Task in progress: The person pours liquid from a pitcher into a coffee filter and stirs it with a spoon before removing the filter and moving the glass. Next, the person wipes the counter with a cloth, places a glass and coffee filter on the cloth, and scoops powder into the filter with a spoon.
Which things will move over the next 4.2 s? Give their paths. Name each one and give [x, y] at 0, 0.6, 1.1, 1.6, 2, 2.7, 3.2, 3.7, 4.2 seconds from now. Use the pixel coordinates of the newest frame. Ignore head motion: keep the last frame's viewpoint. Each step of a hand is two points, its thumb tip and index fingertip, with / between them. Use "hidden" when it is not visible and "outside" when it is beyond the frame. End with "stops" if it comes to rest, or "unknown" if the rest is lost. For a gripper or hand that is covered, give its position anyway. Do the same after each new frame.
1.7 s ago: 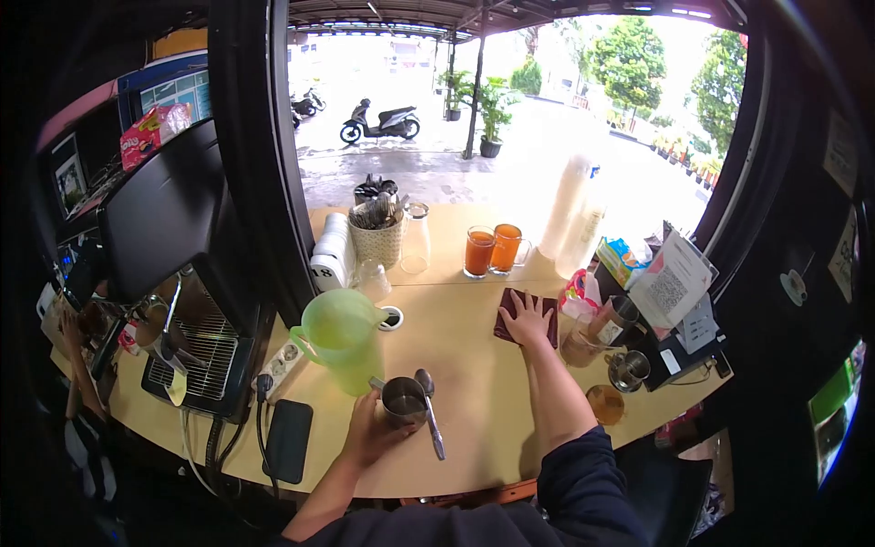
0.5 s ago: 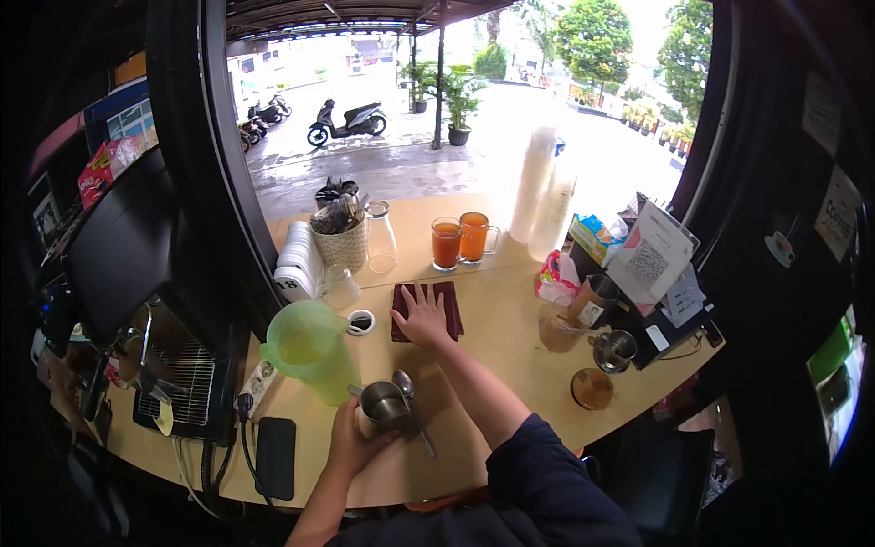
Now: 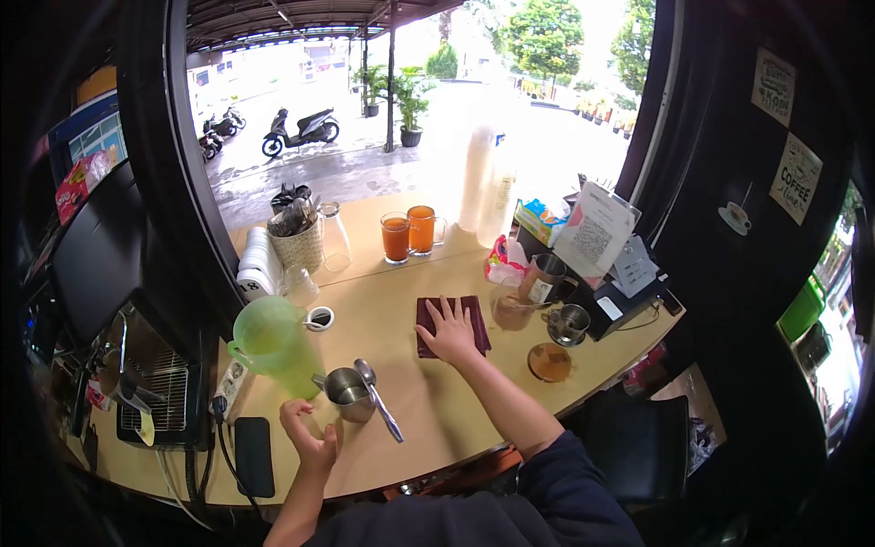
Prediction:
maroon folded cloth: [453, 327] [479, 382] [479, 378] [471, 340] [492, 335] [483, 349] [483, 356] [482, 363] [485, 364]
clear jar of brown powder: [511, 308] [511, 308] [515, 307] [507, 287] [488, 277] [489, 294] [480, 292] [498, 293] [499, 292]
left hand: [336, 422]/[309, 404] [506, 309]/[508, 273] [529, 316]/[517, 270] [521, 295]/[504, 248] [501, 290]/[480, 245] [499, 306]/[480, 263] [493, 302]/[474, 257] [509, 304]/[490, 262] [532, 304]/[518, 258]
right hand: [417, 328]/[431, 300] [444, 394]/[451, 358] [440, 387]/[444, 353] [431, 340]/[441, 313] [461, 326]/[480, 305] [447, 349]/[459, 323] unknown

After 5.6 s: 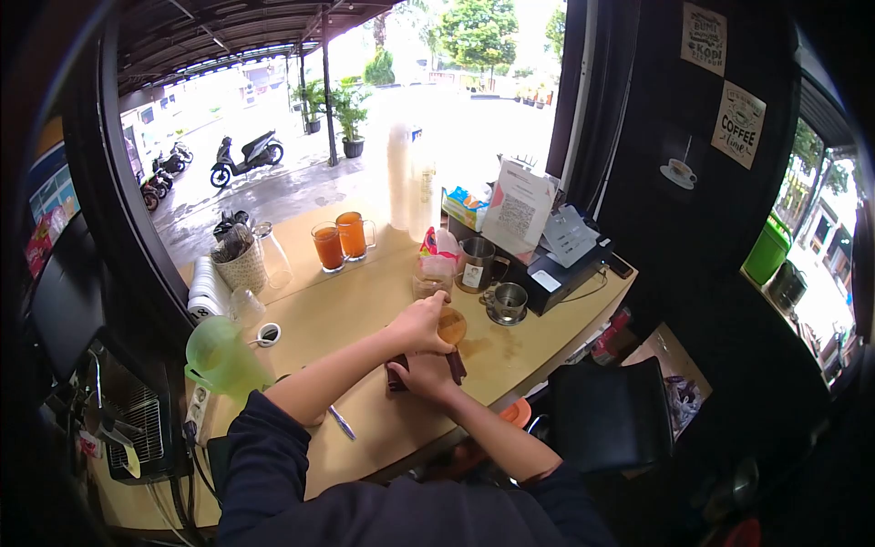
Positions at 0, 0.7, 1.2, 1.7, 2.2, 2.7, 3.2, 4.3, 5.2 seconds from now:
maroon folded cloth: [425, 371] [417, 363] [417, 363] [417, 363] [417, 363] [417, 363] [423, 355] [464, 346] [473, 359]
round wooden lid: [450, 325] [426, 326] [417, 346] [422, 346] [422, 341] [421, 328] [408, 323] [410, 332] [412, 332]
left hand: [452, 352]/[445, 300] [439, 347]/[421, 307] [418, 372]/[410, 321] [423, 369]/[413, 314] [411, 388]/[399, 327] [435, 355]/[411, 299] [418, 350]/[392, 296] [424, 357]/[399, 306] [426, 357]/[404, 308]
right hand: [390, 366]/[402, 343] [444, 351]/[445, 338] [438, 357]/[437, 343] [429, 347]/[433, 332] [414, 360]/[420, 324] [428, 314]/[423, 320] [393, 367]/[398, 335] [442, 348]/[454, 316] [456, 380]/[446, 346]

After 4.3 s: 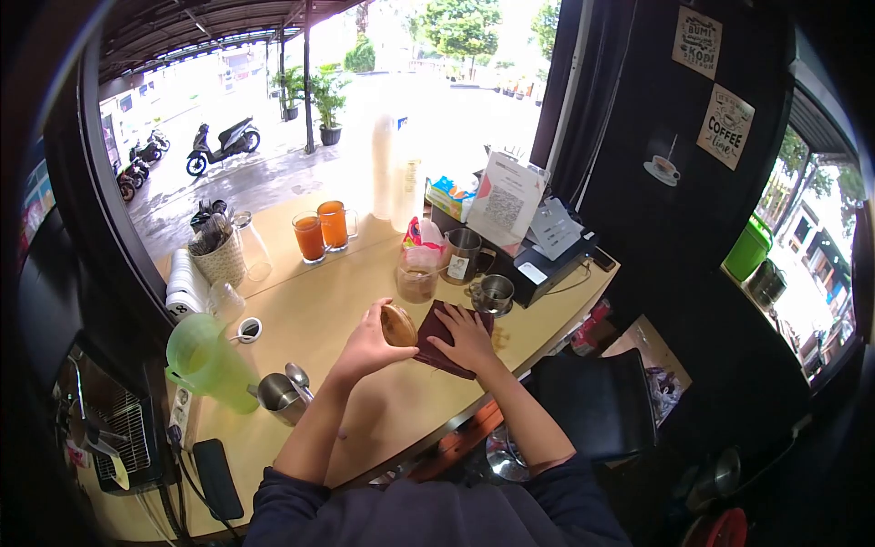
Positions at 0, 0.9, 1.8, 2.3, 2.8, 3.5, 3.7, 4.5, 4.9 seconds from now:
maroon folded cloth: [453, 339] [462, 353] [468, 353] [470, 349] [474, 345] [461, 346] [461, 346] [406, 348] [435, 361]
round wooden lid: [398, 325] [399, 325] [394, 322] [392, 320] [390, 320] [391, 320] [388, 317] [383, 315] [379, 311]
left hand: [414, 352]/[387, 299] [416, 351]/[391, 301] [411, 346]/[384, 297] [408, 345]/[382, 294] [407, 344]/[380, 294] [406, 345]/[380, 294] [404, 343]/[377, 294] [401, 338]/[374, 290] unknown
right hand: [429, 341]/[440, 308] [445, 374]/[434, 340] [432, 367]/[450, 334] [446, 358]/[469, 326] [456, 357]/[486, 321] [448, 357]/[477, 321] [433, 357]/[459, 320] [367, 364]/[392, 329] [411, 386]/[419, 344]

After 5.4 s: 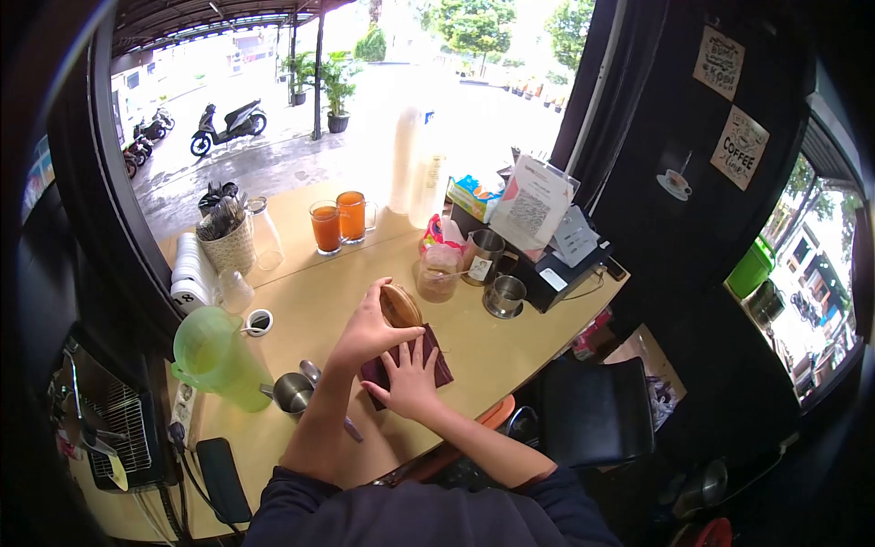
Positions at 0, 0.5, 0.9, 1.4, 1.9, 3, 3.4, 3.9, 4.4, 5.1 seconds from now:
maroon folded cloth: [407, 365] [399, 338] [387, 357] [378, 334] [378, 335] [396, 378] stops
round wooden lid: [401, 306] [381, 295] [371, 291] [365, 297] [347, 293] [369, 319] [396, 348] [447, 337] [480, 328] [483, 331]
left hand: [421, 332]/[387, 279] [402, 320]/[364, 268] [392, 317]/[353, 264] [390, 321]/[348, 270] [374, 314]/[325, 271] [394, 340]/[347, 295] [418, 372]/[380, 321] [464, 371]/[442, 307] [445, 361]/[432, 330] [377, 378]/[379, 366]
right hand: [365, 386]/[384, 344] [359, 357]/[379, 316] [368, 386]/[360, 342] [349, 353]/[351, 305] [336, 364]/[343, 320] [392, 400]/[369, 363] [429, 348]/[430, 323] [448, 346]/[441, 311] [471, 347]/[493, 300] [414, 367]/[413, 358]

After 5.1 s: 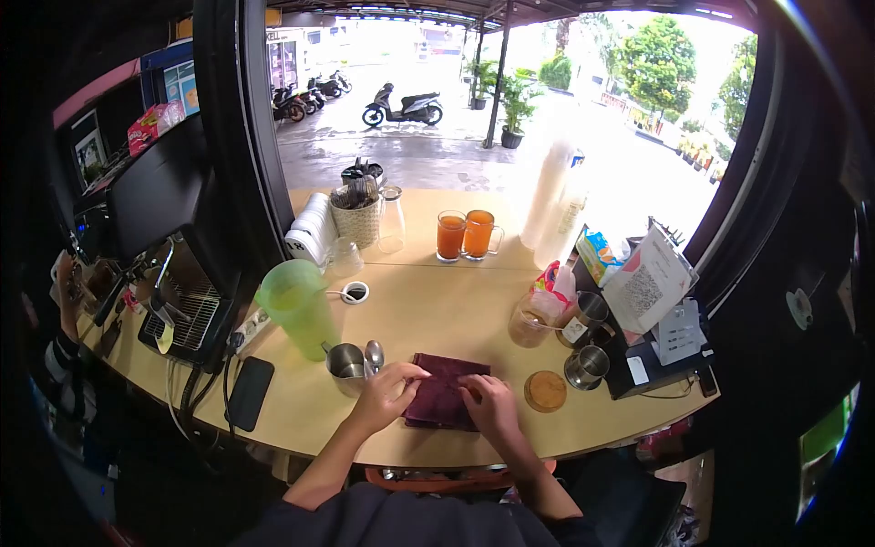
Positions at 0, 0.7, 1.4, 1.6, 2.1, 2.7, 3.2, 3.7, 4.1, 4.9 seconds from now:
tall clear drinking glass: [391, 219] [391, 219] [391, 219] [391, 219] [389, 221] [393, 235] [437, 323] [450, 338] [456, 361] [460, 360]
left hand: [418, 385]/[425, 376] [412, 387]/[413, 370] [433, 384]/[434, 368] [432, 383]/[433, 367] [428, 385]/[425, 370] [432, 383]/[434, 367] [428, 364]/[442, 354] [458, 370]/[442, 317] [461, 403]/[456, 346] [455, 402]/[455, 360]
right hand: [462, 393]/[466, 384] [451, 401]/[451, 385] [395, 276]/[405, 277] [393, 240]/[399, 232] [382, 218]/[390, 186] [384, 230]/[399, 205] [444, 347]/[474, 320] [468, 393]/[492, 375] [463, 406]/[477, 382] [471, 403]/[482, 377]

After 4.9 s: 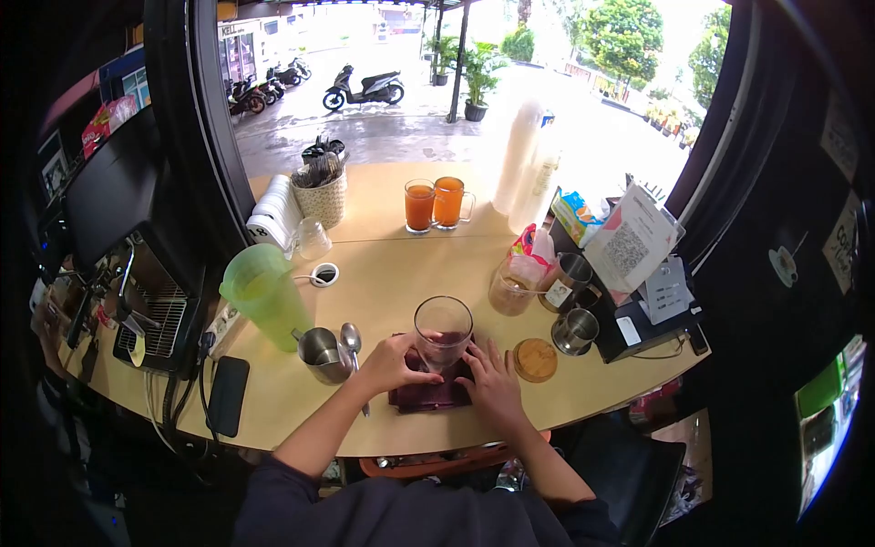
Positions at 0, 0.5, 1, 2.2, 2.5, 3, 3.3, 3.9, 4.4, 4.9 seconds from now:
steel coffee drip filter: [574, 331] [574, 331] [574, 331] [580, 323] [578, 325] [557, 337] [549, 344] [544, 331] [451, 305] [448, 307]
right hand: [458, 380]/[466, 350] [461, 379]/[468, 352] [502, 361]/[509, 357] [570, 325]/[605, 309] [568, 327]/[602, 311] [542, 345]/[579, 320] [534, 356]/[572, 326] [530, 347]/[574, 306] [433, 333]/[478, 259] [442, 330]/[485, 265]

